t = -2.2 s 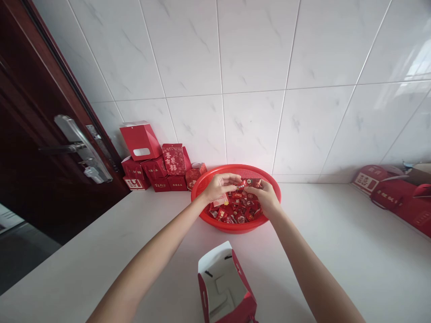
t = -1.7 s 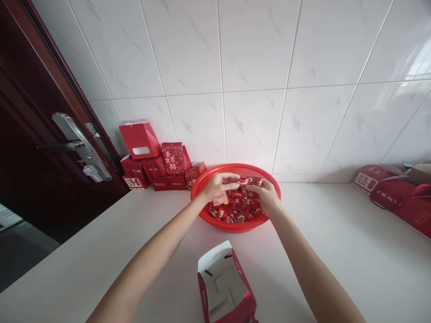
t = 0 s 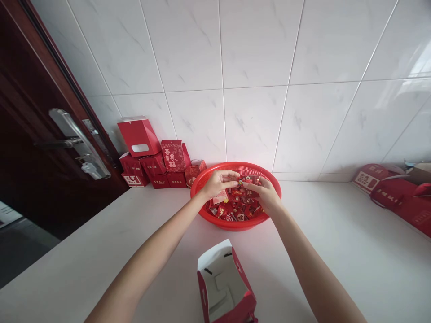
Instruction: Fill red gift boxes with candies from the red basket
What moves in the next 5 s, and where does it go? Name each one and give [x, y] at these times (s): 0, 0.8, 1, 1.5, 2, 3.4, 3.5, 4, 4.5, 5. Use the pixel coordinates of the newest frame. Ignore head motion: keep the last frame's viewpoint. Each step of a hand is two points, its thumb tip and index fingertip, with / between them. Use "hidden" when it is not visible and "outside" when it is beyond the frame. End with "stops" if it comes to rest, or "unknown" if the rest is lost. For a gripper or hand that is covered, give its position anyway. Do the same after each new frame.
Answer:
pink candy packet: [220, 197] [221, 200] [221, 198] [220, 195] [220, 195] [220, 195] [220, 195] [218, 196] [229, 192] [233, 191]
left hand: [240, 185]/[240, 178] [241, 184]/[242, 193] [239, 202]/[237, 203] [230, 224]/[231, 217] [238, 190]/[236, 188] [228, 182]/[237, 183] [228, 183]/[238, 183] [221, 194]/[220, 190] [227, 192]/[230, 182] [221, 180]/[225, 171]

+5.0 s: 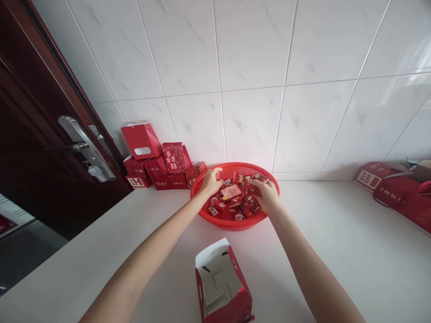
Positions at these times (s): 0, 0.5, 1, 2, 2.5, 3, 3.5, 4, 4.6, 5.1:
small red and gold candy: hidden hidden hidden hidden hidden [239, 192] [238, 186] [239, 181] [235, 172] [229, 181]
left hand: [221, 181]/[225, 171] [233, 202]/[230, 196] [236, 202]/[243, 197] [244, 207]/[245, 204] [235, 205]/[240, 205] [235, 195]/[243, 192] [238, 188]/[240, 185] [235, 183]/[241, 182] [240, 177]/[239, 172] [230, 185]/[227, 176]
right hand: [247, 180]/[252, 179] [251, 178]/[256, 178] [255, 178]/[261, 177] [254, 176]/[259, 177] [253, 177]/[259, 177] [253, 177]/[257, 176] [254, 177]/[257, 176] [254, 177]/[257, 175] [254, 176]/[258, 175] [245, 179]/[249, 177]

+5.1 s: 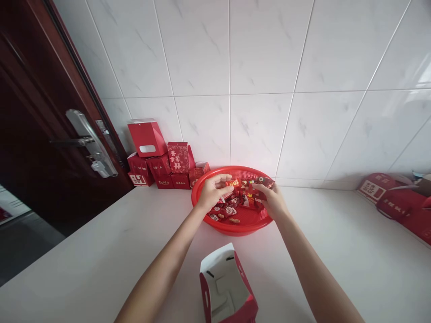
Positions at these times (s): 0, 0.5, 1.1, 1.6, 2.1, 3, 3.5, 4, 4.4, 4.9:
red gift box with cord handles: [227, 287] [227, 287] [227, 287] [227, 304] [230, 284] [225, 294] stops
bunch of red wrapped candies: [257, 188] [254, 188] [259, 205] [254, 221] [258, 212] [253, 213] [262, 209] [264, 204] stops
small red and gold candy: [234, 184] [237, 188] [237, 216] hidden hidden hidden hidden hidden hidden hidden
left hand: [235, 188]/[232, 179] [237, 194]/[235, 184] [233, 222]/[240, 215] [216, 257]/[214, 274] [224, 238]/[216, 249] [235, 236]/[240, 230] [247, 218]/[241, 218] [241, 209]/[231, 222] [242, 214]/[230, 226] [244, 213]/[237, 223]
right hand: [251, 183]/[254, 181] [249, 187]/[249, 185] [250, 212]/[247, 203] [238, 227]/[248, 236] [245, 215]/[255, 217] [242, 200]/[253, 222] [257, 193]/[252, 204] [256, 197]/[261, 196] [255, 198]/[261, 194] [253, 197]/[260, 192]

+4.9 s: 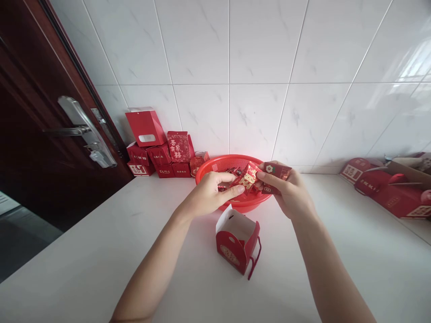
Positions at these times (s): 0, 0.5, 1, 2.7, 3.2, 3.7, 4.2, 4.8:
bunch of red wrapped candies: [263, 178] [259, 177] [247, 183] [253, 196] [240, 185] [240, 187] [241, 186] [242, 184]
left hand: [247, 187]/[241, 196] [248, 180]/[232, 194] [243, 172]/[237, 183] [245, 204]/[239, 207] [243, 181]/[243, 181] [243, 179]/[237, 181] [244, 176]/[236, 179] [244, 175]/[236, 179]
right hand: [256, 172]/[260, 170] [252, 172]/[255, 174] [246, 181]/[249, 177] [246, 168]/[244, 184] [246, 180]/[244, 180] [243, 189]/[241, 184] [245, 178]/[248, 183] [248, 176]/[248, 178]

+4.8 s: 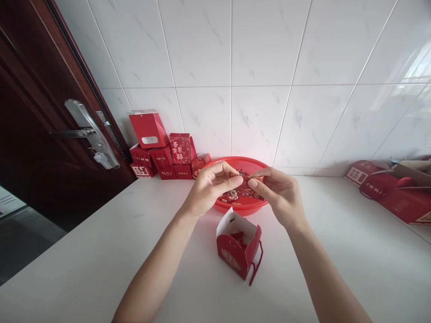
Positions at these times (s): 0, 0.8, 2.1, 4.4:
red gift box with cord handles: [238, 244] [238, 244] [238, 244] [239, 262]
bunch of red wrapped candies: [244, 188] [244, 187] [244, 177] [240, 248]
left hand: [246, 178]/[237, 182] [246, 174]/[237, 180] [241, 183]/[236, 182] [228, 275]/[239, 238]
right hand: [250, 179]/[250, 181] [253, 174]/[254, 179] [260, 166]/[254, 173] [250, 236]/[240, 248]

